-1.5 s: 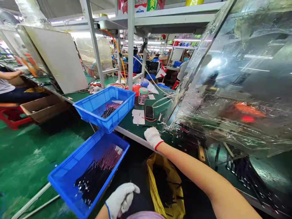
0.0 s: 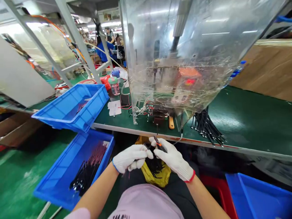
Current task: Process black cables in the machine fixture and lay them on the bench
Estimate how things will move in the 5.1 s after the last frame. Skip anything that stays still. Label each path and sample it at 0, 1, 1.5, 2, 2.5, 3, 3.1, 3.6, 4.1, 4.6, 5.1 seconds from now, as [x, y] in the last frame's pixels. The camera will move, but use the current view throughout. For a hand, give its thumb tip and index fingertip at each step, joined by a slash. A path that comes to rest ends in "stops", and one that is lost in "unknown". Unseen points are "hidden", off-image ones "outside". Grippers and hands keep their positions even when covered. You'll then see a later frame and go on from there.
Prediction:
small pliers with black and orange handles: hidden [162, 143] [162, 139] [159, 157] [162, 146] [161, 146] [161, 145] [162, 147] [162, 145] [161, 146] [162, 148]
black cable with red wire ends: [147, 148] [154, 145] [153, 143] [149, 141] stops
left hand: [148, 153]/[150, 157] [155, 154]/[156, 151] [154, 148]/[154, 152] [149, 145]/[147, 148] [147, 142]/[149, 145] stops

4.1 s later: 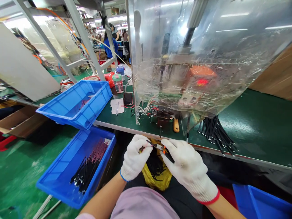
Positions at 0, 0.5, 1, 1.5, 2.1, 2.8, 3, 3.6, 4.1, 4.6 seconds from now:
small pliers with black and orange handles: [165, 151] [164, 151] [164, 153] [171, 148] [157, 150] [149, 151] [141, 156] [121, 118] [125, 118] [125, 118]
black cable with red wire ends: [150, 143] [150, 143] [150, 143] [149, 144] [143, 146] [142, 152] [134, 151] [89, 165] hidden hidden
left hand: [150, 146]/[151, 148] [149, 147]/[150, 148] [149, 148]/[151, 148] [148, 150]/[149, 150] [140, 145]/[145, 140] [142, 155]/[146, 154] [132, 154]/[135, 154] [90, 161]/[93, 158] [96, 160]/[90, 157] [135, 153]/[135, 147]
right hand: [164, 151]/[162, 141] [166, 150]/[162, 142] [162, 155]/[160, 147] [167, 148]/[163, 141] [152, 155]/[150, 152] [143, 156]/[143, 155] [138, 159]/[136, 154] [118, 119]/[122, 116] [118, 141]/[117, 136] [192, 168]/[189, 165]

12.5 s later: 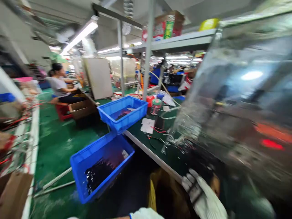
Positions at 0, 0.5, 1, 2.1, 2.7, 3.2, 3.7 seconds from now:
pair of black cables: [195, 190] [187, 186] [190, 184] [187, 181] [187, 178] [187, 178] [193, 176]
right hand: [195, 176]/[192, 170] [194, 169]/[186, 168] [191, 164]/[188, 173] [190, 163]/[186, 169] outside outside outside

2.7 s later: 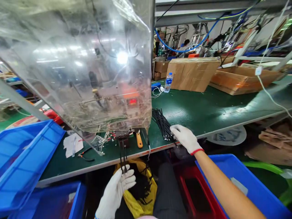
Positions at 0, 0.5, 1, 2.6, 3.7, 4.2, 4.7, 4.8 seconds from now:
pair of black cables: [123, 157] [122, 157] [122, 153] [124, 188] [111, 184] [111, 187] [112, 188] [114, 189]
pair of black cables: hidden [162, 117] [179, 112] [132, 172] [124, 165] [125, 159] [123, 159] [124, 157]
left hand: [122, 169]/[128, 167] [123, 171]/[128, 169] [125, 166]/[130, 165] [123, 215]/outside [115, 184]/[121, 185] [115, 186]/[120, 187] [115, 194]/[121, 194] [115, 204]/[122, 205]
right hand: [171, 128]/[170, 130] [162, 116]/[164, 117] [172, 106]/[174, 102] [124, 168]/[126, 161] [119, 147]/[118, 157] [120, 144]/[119, 152] [122, 147]/[118, 155] [126, 160]/[124, 172]

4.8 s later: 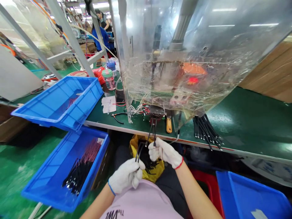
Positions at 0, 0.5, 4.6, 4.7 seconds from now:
pair of black cables: [139, 152] [151, 157] [110, 146] [111, 143]
left hand: [139, 163]/[142, 166] [148, 169]/[146, 174] [119, 154]/[120, 149] [119, 154]/[120, 149]
right hand: [154, 136]/[149, 145] [157, 144]/[156, 148] [160, 154]/[162, 158] [159, 156]/[161, 159]

